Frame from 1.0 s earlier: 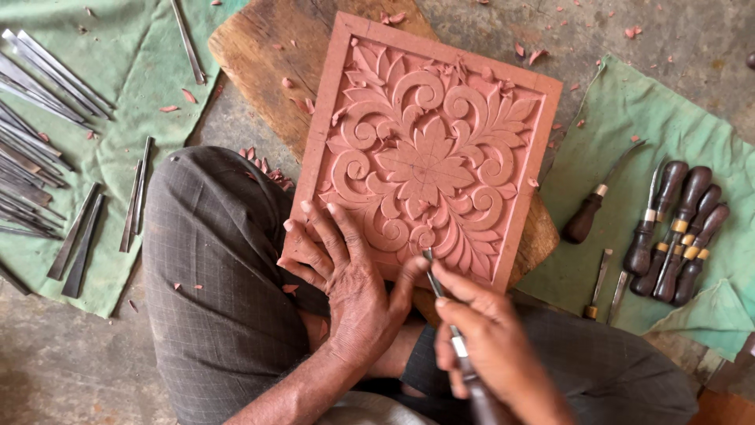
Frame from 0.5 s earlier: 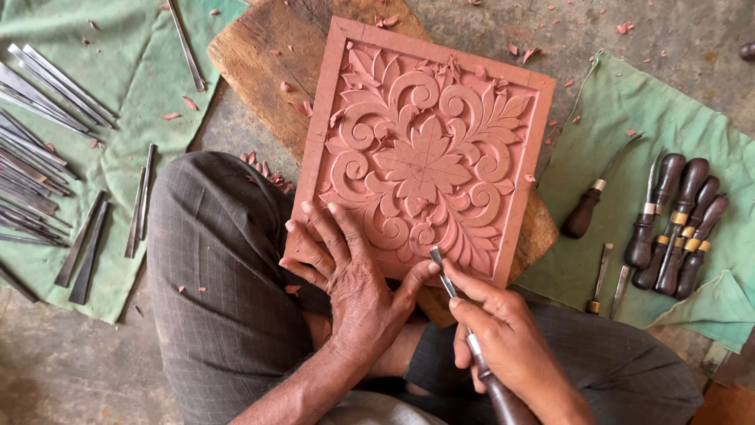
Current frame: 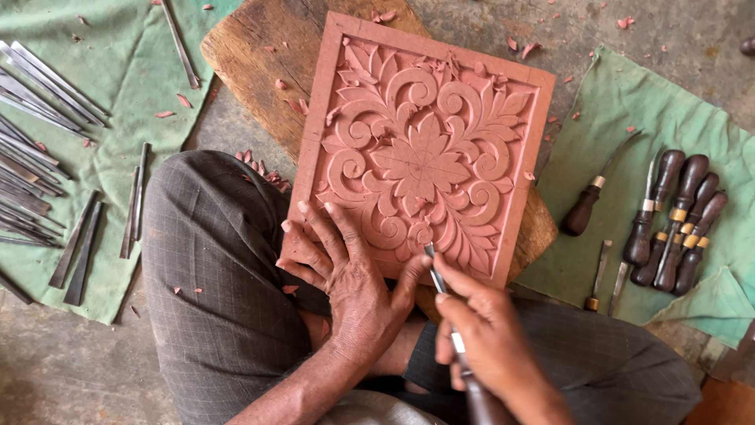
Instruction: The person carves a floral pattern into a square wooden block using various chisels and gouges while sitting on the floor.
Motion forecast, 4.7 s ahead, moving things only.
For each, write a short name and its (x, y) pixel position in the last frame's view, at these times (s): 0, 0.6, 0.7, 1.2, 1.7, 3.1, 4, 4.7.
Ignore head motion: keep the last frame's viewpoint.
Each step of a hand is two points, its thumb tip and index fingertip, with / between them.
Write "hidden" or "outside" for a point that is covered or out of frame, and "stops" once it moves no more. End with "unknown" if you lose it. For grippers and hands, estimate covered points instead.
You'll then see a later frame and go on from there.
square carved floral wooden block: (420, 159) (423, 164) (425, 163) (430, 159) (425, 165) (399, 157) (404, 164) (404, 170)
dark-handled gouge with silver ferrule: (460, 348) (468, 350) (472, 348) (460, 343) (470, 347) (582, 234) stops
dark-handled chisel with brass ferrule: (618, 289) (618, 289) (618, 289) (618, 289) (618, 289) hidden hidden (456, 353)
left hand: (425, 259)/(327, 207) (433, 266)/(328, 205) (432, 264)/(328, 206) (415, 257)/(330, 202) (432, 271)/(327, 199) (327, 174)/(320, 193) (338, 327)/(306, 322) (452, 281)/(340, 176)
right hand: (436, 295)/(432, 252) (447, 302)/(438, 262) (449, 301)/(439, 262) (450, 298)/(458, 246) (448, 304)/(440, 265) (621, 225)/(633, 237) (599, 349)/(609, 330) (454, 332)/(450, 282)

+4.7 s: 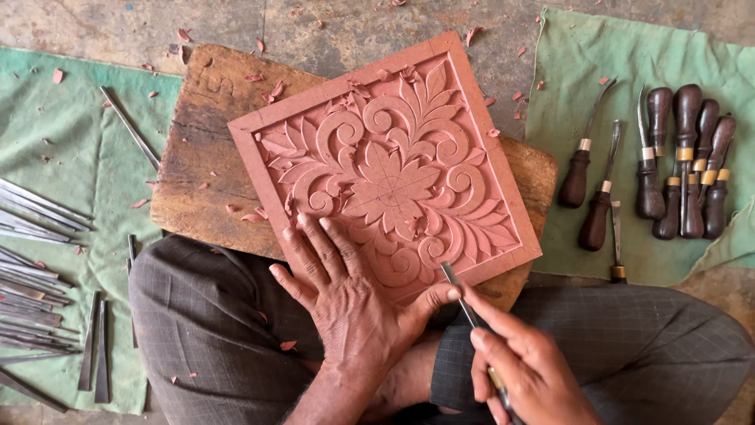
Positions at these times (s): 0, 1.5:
dark-handled chisel with brass ferrule: (490, 360) (472, 361)
left hand: (456, 291)/(316, 222) (439, 277)/(321, 218)
right hand: (479, 340)/(464, 287) (452, 322)/(440, 278)

